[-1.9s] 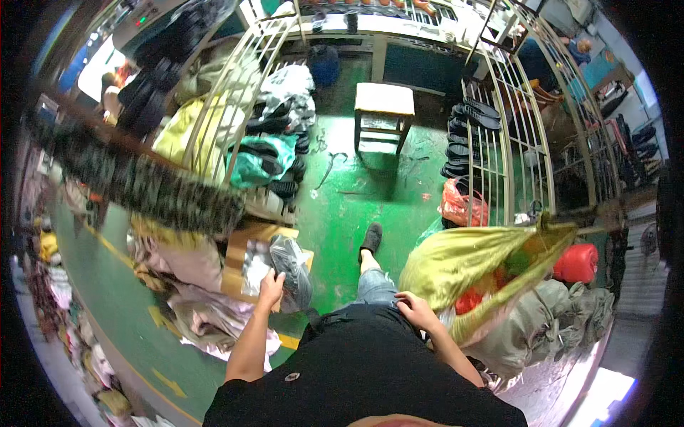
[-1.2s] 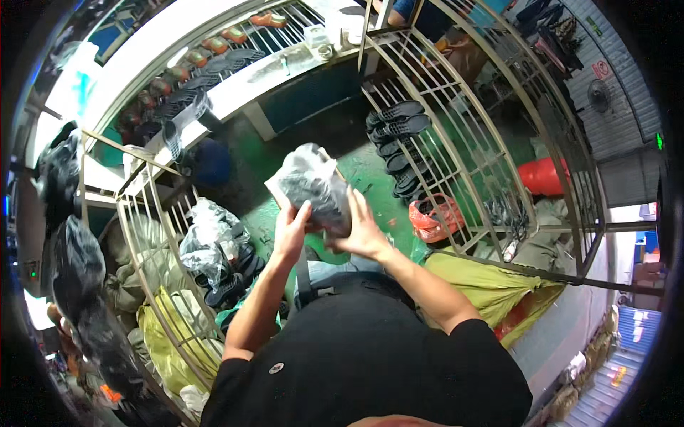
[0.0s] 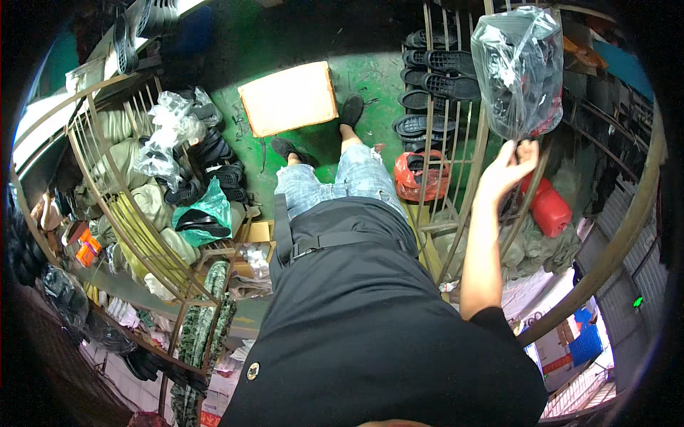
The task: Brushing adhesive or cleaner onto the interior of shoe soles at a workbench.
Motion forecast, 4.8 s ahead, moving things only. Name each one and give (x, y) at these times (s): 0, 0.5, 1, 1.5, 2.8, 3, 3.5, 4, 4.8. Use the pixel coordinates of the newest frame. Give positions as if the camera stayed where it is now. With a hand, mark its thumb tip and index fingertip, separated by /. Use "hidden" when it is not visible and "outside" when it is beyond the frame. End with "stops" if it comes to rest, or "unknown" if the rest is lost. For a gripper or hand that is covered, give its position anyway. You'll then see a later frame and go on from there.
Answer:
clear plastic bag: (518, 73) (518, 73) (518, 73) (518, 73) (524, 64) (522, 62) (527, 54) (514, 49) (482, 5)
small stack of black rubber soles: hidden hidden hidden hidden hidden hidden hidden (522, 71) (524, 53)
left hand: (283, 293)/(288, 295) (267, 284)/(274, 287) (236, 249)/(245, 252) (177, 214)/(184, 220) (491, 99)/(532, 97) (496, 93)/(535, 89) (498, 80)/(546, 84) (498, 11)/outside (494, 64)/(529, 44)
right hand: (509, 142)/(532, 143) (401, 221)/(401, 223) (373, 228)/(365, 227) (312, 234)/(314, 234) (565, 89)/(566, 86) (565, 83)/(564, 83) (515, 101)/(518, 109) (528, 106)/(537, 107) (534, 83)/(543, 89)

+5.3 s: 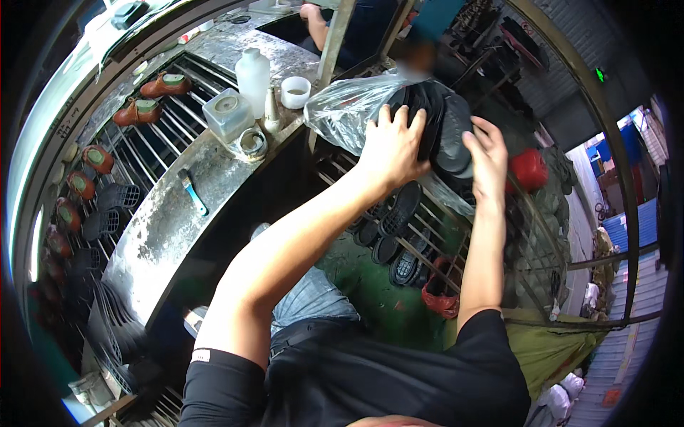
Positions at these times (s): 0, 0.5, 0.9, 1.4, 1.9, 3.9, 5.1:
blue-handled brush: (192, 192) (192, 192) (192, 192) (192, 192) (192, 192) (188, 220) (183, 227)
black rubber shoe sole: (455, 133) (468, 149) (474, 157) (266, 238) (155, 238) (160, 226) (160, 226)
black rubber shoe sole: hidden hidden hidden hidden hidden (155, 245) (155, 266)
small stack of black rubber soles: (419, 117) (405, 103) (361, 105) (174, 279) (155, 270) (135, 277) (135, 277)
left hand: (425, 162)/(420, 112) (400, 99)/(388, 77) (279, 121)/(307, 112) (171, 343)/(160, 311) (176, 308)/(159, 303) (118, 340)/(95, 344) (145, 299)/(137, 279)
right hand: (466, 133)/(471, 118) (485, 171)/(493, 159) (490, 169)/(503, 155) (314, 251)/(309, 193) (166, 254)/(158, 227) (188, 228)/(178, 217) (179, 229)/(174, 218)

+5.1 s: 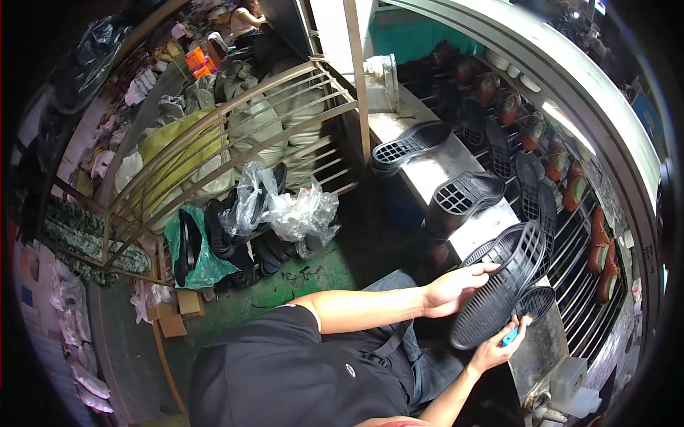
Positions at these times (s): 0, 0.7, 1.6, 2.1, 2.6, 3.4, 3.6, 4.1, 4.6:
blue-handled brush: (515, 331) (515, 425) (515, 394) outside (492, 387) (509, 400) (527, 407) (523, 415) (535, 362)
black rubber shoe sole: (531, 306) (474, 354) (483, 367) (492, 377) (489, 369) (494, 375) (494, 376) (502, 375) (565, 306)
black rubber shoe sole: (498, 285) (516, 288) stops
left hand: (487, 281)/(504, 274) (459, 330)/(464, 341) (465, 337)/(470, 354) (481, 350)/(481, 359) (472, 336)/(478, 355) (482, 342)/(485, 355) (485, 343)/(487, 358) (491, 349)/(491, 358) (561, 305)/(562, 292)
right hand: (515, 326)/(524, 319) (519, 421)/(522, 418) (516, 388)/(520, 384) (525, 419)/(524, 418) (491, 382)/(499, 382) (514, 394)/(507, 397) (532, 401)/(526, 402) (528, 410)/(523, 409) (536, 353)/(544, 356)

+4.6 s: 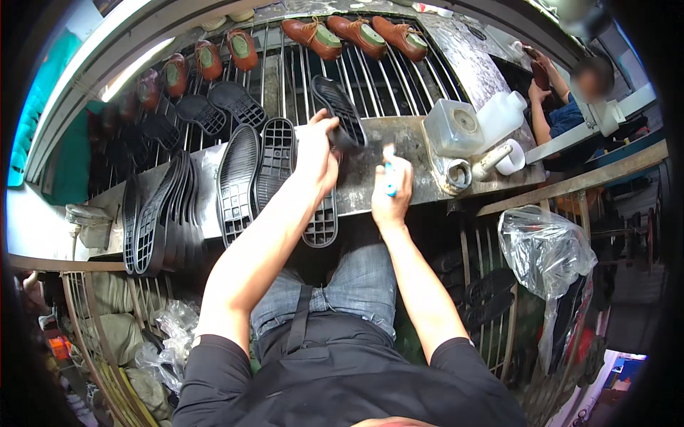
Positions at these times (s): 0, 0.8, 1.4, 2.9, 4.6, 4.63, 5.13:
blue-handled brush: (390, 171) (383, 165) (340, 221) (430, 227) (447, 210) (429, 212) (364, 298)
black rubber shoe sole: (339, 113) (304, 96) stops
black rubber shoe sole: hidden hidden (203, 182) (270, 201) (373, 231) stops
small stack of black rubber soles: (237, 184) (233, 183) hidden (212, 199) stops
left hand: (330, 122)/(323, 110) (259, 207)/(239, 181) (238, 214)/(223, 179) (223, 217)/(262, 196) (313, 242)/(349, 240) stops
right hand: (378, 167)/(387, 158) (370, 165)/(380, 154) (328, 228)/(329, 209) (425, 223)/(424, 211) (437, 205)/(436, 202) (420, 209)/(419, 205) (349, 304)/(352, 292)

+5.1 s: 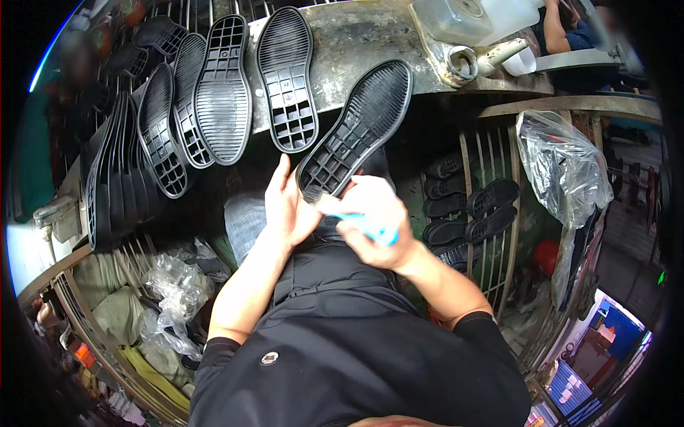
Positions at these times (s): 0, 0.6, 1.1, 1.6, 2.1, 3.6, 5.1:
blue-handled brush: (356, 218) (449, 71) (430, 87) (341, 219) (422, 110) (375, 55) (407, 108)
black rubber shoe sole: (355, 132) (356, 132) (350, 135) (347, 137) (356, 142) outside outside
black rubber shoe sole: (287, 80) (287, 80) (287, 80) (287, 80) (287, 80) (294, 78) (338, 141)
left hand: (282, 155)/(334, 147) (290, 154)/(325, 141) (288, 159)/(326, 148) (298, 161)/(340, 153) (294, 161)/(325, 145) (311, 163)/(302, 112) (281, 171)/(308, 141)
right hand: (338, 226)/(340, 210) (438, 62)/(440, 65) (424, 78)/(420, 78) (328, 229)/(328, 212) (415, 102)/(417, 110) (362, 57)/(372, 44) (395, 107)/(402, 99)

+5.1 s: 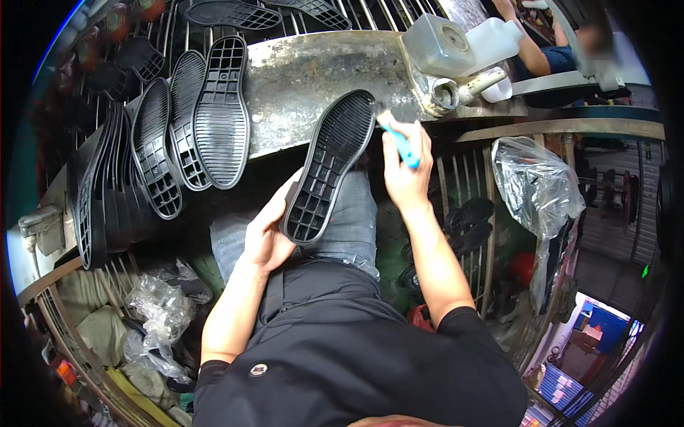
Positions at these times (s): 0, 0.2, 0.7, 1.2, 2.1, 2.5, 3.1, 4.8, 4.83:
blue-handled brush: (397, 137) (394, 137) (331, 230) (410, 108) (315, 216) (377, 143) (389, 97) (371, 154) (371, 155)
black rubber shoe sole: (329, 167) (325, 163) (319, 162) (325, 165) (315, 158) (318, 166) (325, 73) (330, 1) (330, 1)
left hand: (280, 195)/(303, 166) (269, 191)/(296, 171) (257, 188)/(293, 171) (263, 188)/(292, 168) (250, 183)/(290, 165) (255, 184)/(287, 162) (291, 103)/(299, 75) (251, 160)/(229, 116) (244, 165)/(223, 120)
right hand: (386, 136)/(393, 129) (388, 132)/(386, 125) (317, 237)/(316, 226) (400, 102)/(403, 107) (296, 225)/(296, 209) (364, 141)/(368, 144) (374, 93)/(382, 86) (361, 159)/(369, 140) (361, 160)/(368, 142)

